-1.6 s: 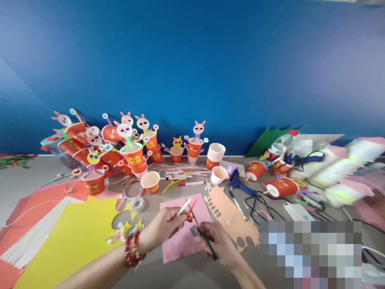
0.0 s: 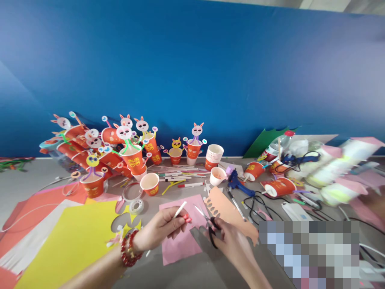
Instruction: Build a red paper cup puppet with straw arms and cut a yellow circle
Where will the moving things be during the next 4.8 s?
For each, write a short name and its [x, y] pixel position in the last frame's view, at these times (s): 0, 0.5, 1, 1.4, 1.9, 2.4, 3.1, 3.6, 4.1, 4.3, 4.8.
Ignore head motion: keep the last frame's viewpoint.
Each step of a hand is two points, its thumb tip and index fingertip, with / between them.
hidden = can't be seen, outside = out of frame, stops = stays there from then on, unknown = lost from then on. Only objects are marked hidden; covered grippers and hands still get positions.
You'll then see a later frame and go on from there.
black-handled scissors: [210, 223] [208, 234] [203, 238] [208, 228] [223, 219] [221, 218] [222, 221] stops
bunch of red and white straws: [178, 215] [181, 219] [181, 224] [178, 219] [174, 212] [164, 224] [168, 227] [179, 230] [177, 234] [174, 233] [177, 240]
left hand: [186, 217]/[187, 225] [182, 220]/[192, 219] [177, 223]/[189, 218] [178, 221]/[187, 213] [184, 213]/[185, 214] [171, 201]/[177, 205] [174, 205]/[177, 213] [175, 209]/[185, 229] [185, 222]/[185, 225] [182, 218]/[182, 225] [187, 227]/[188, 239]
right hand: [209, 230]/[212, 229] [203, 244]/[216, 251] [199, 248]/[210, 253] [203, 233]/[214, 245] [219, 225]/[227, 234] [226, 219]/[227, 219] [168, 238]/[168, 239] [180, 218]/[183, 222] [180, 216]/[184, 216] [180, 216]/[186, 210] [180, 218]/[188, 228]

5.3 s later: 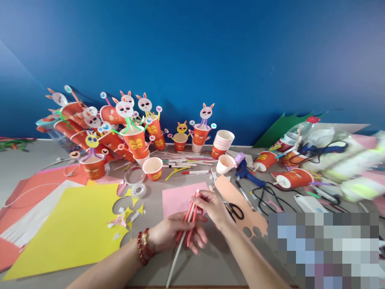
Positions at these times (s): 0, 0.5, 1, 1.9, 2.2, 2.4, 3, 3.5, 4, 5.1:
bunch of red and white straws: [186, 224] [186, 223] [188, 216] [187, 220] [187, 220] [187, 220] [186, 225] [184, 224] [186, 225] [188, 215]
left hand: [197, 222]/[207, 221] [193, 208]/[201, 216] [194, 210]/[200, 217] [192, 210]/[200, 217] [192, 210]/[201, 217] [193, 211]/[201, 219] [192, 206]/[200, 215] [192, 210]/[197, 218] [193, 208]/[199, 220] [194, 214]/[192, 225]
right hand: [192, 197]/[197, 205] [190, 198]/[197, 207] [197, 189]/[192, 198] [190, 199]/[190, 204] [190, 198]/[194, 207] [189, 199]/[195, 208] [187, 199]/[188, 208] [191, 193]/[186, 205] [186, 200]/[194, 211] [187, 201]/[190, 212]

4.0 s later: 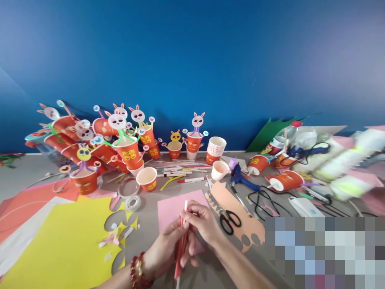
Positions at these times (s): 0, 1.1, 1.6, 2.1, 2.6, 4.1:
bunch of red and white straws: [181, 238] [183, 227] [184, 225] [180, 226] [178, 225] [105, 211]
left hand: [188, 219]/[195, 232] [189, 225]/[188, 238] [188, 224]/[188, 237] [187, 220]/[186, 233] [185, 218]/[183, 233] [116, 210]/[124, 216]
right hand: [180, 211]/[189, 223] [181, 212]/[185, 224] [182, 211]/[185, 222] [180, 211]/[184, 221] [179, 209]/[182, 221] [127, 212]/[123, 207]

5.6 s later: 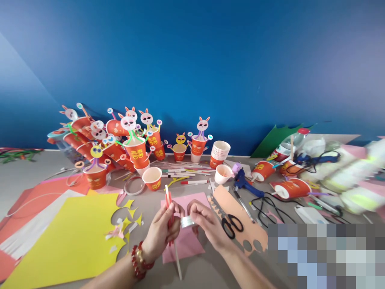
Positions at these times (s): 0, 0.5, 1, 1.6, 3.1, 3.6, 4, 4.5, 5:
bunch of red and white straws: [170, 212] [165, 211] [172, 206] [173, 207] [170, 206] [165, 207] [175, 216] [181, 219] [182, 219]
small roll of clear tape: [187, 222] [192, 206] [190, 214] [189, 214] [199, 216] [208, 217] [207, 222] [204, 220] [204, 220]
left hand: [174, 203]/[179, 213] [170, 197]/[172, 207] [177, 205]/[180, 210] [180, 209]/[178, 217] [176, 207]/[172, 210] [171, 199]/[177, 202] [184, 210]/[181, 222] [187, 217]/[184, 227] [188, 218]/[184, 230]
right hand: [191, 212]/[195, 222] [198, 207]/[196, 215] [192, 219]/[194, 220] [189, 217]/[192, 219] [189, 213]/[190, 219] [198, 212]/[199, 220] [196, 220]/[198, 229] [191, 216]/[194, 225] [190, 217]/[195, 227]

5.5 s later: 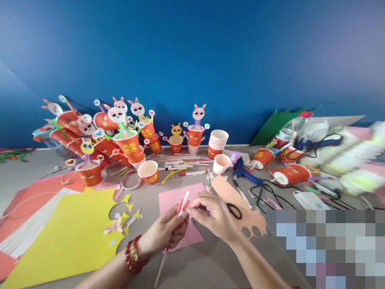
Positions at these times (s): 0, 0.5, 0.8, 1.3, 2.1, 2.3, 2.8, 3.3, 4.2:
bunch of red and white straws: [179, 212] [179, 212] [180, 211] [180, 211] [181, 212] [181, 212] [181, 212] [184, 217] [183, 222]
left hand: [186, 209]/[183, 221] [186, 209]/[185, 219] [187, 208]/[186, 219] [186, 209]/[185, 219] [186, 210]/[186, 222] [186, 209]/[186, 221] [186, 210]/[185, 222] [190, 216]/[187, 230] [193, 222]/[184, 239]
right hand: [189, 207]/[192, 217] [189, 206]/[191, 217] [190, 206]/[192, 218] [190, 205]/[193, 215] [188, 203]/[196, 213] [187, 203]/[196, 212] [186, 205]/[192, 208] [187, 210]/[187, 206] [190, 214]/[187, 216]

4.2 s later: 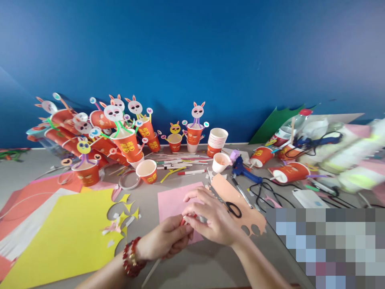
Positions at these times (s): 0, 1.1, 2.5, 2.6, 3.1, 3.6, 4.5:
black-handled scissors: [231, 208] [231, 208] [231, 208] [231, 208] [231, 208] [231, 208] [238, 212]
bunch of red and white straws: [182, 222] [183, 223] [172, 208] [171, 207] [169, 207] stops
small roll of clear tape: hidden hidden [193, 208] [192, 208] [192, 207] [182, 208] [183, 213]
left hand: [192, 222]/[183, 239] [192, 221]/[186, 236] [177, 203]/[176, 219] [176, 202]/[176, 218] [173, 204]/[175, 219] [174, 204]/[172, 223] [172, 206]/[171, 221]
right hand: [189, 214]/[186, 217] [184, 215]/[190, 217] [191, 210]/[189, 202] [194, 210]/[188, 202] [187, 209]/[192, 204] [190, 213]/[191, 204] [242, 215]/[246, 219]

